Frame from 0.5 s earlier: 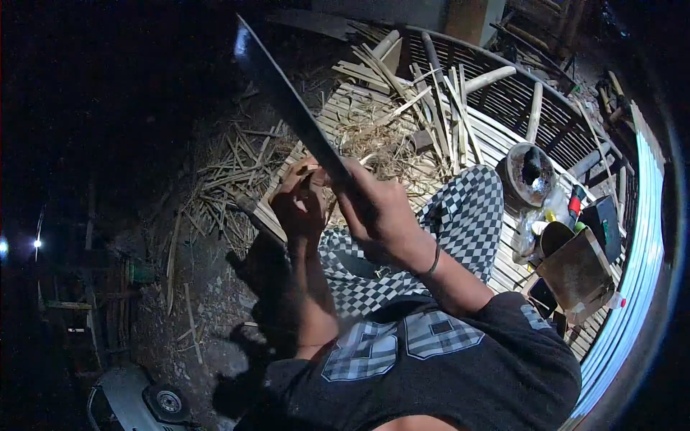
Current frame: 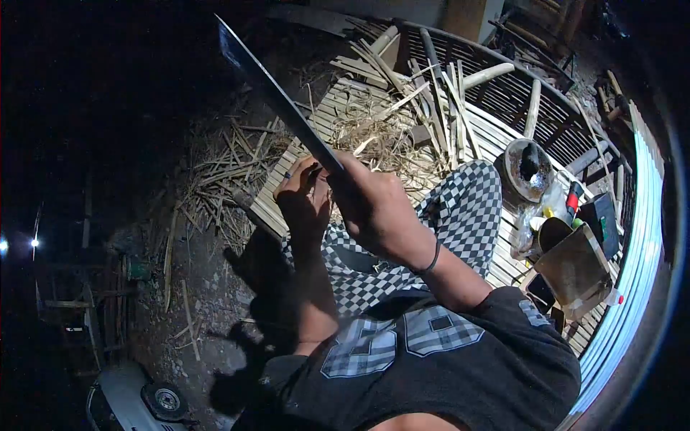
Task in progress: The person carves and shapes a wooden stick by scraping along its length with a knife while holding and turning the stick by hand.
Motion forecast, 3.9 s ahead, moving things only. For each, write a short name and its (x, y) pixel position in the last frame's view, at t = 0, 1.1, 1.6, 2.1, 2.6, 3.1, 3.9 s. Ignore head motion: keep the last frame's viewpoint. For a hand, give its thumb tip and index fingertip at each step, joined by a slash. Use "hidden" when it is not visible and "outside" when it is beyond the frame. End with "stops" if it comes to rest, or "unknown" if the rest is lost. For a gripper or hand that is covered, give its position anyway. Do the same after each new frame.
long dark-bladed knife: (295, 121) (292, 115) (301, 113) (303, 99) (310, 106) (297, 115) (281, 127)
thin bamboo stick: hidden hidden (324, 166) (327, 160) (324, 154) (311, 143) (303, 149)
left hand: (325, 166)/(324, 158) (343, 172)/(339, 154) (326, 159)/(324, 161) (326, 154)/(314, 158) (324, 146)/(320, 146) (303, 139)/(290, 127) (283, 145)/(273, 141)
right hand: (342, 204)/(330, 147) (350, 200)/(333, 149) (349, 182)/(335, 135) (354, 179)/(339, 124) (342, 171)/(334, 126) (336, 169)/(322, 131) (322, 179)/(314, 122)

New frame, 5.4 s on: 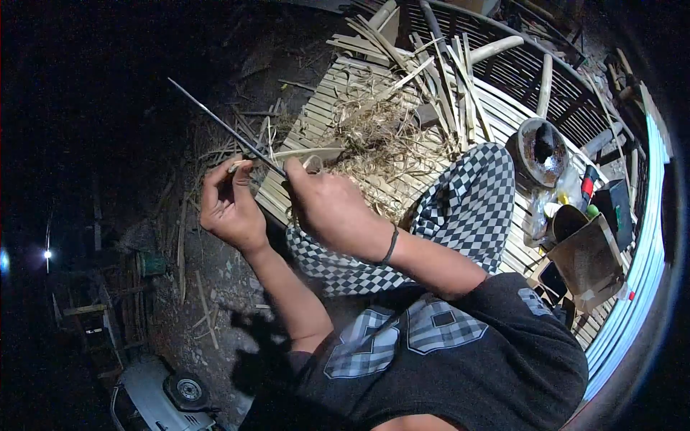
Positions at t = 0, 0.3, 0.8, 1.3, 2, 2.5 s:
long dark-bladed knife: (247, 147) (246, 149) (262, 144) (288, 147) (282, 152) (273, 163)
thin bamboo stick: (289, 155) (281, 159) (279, 166) (281, 170) (284, 164) (274, 173)
left hand: (243, 159)/(234, 156) (233, 165)/(224, 162) (233, 181)/(224, 175) (212, 199)/(240, 190) (202, 204)/(232, 197) (191, 213)/(220, 207)
right hand: (300, 193)/(299, 171) (299, 193)/(296, 169) (310, 186)/(305, 171) (322, 182)/(320, 167) (320, 186)/(318, 173) (313, 188)/(306, 175)

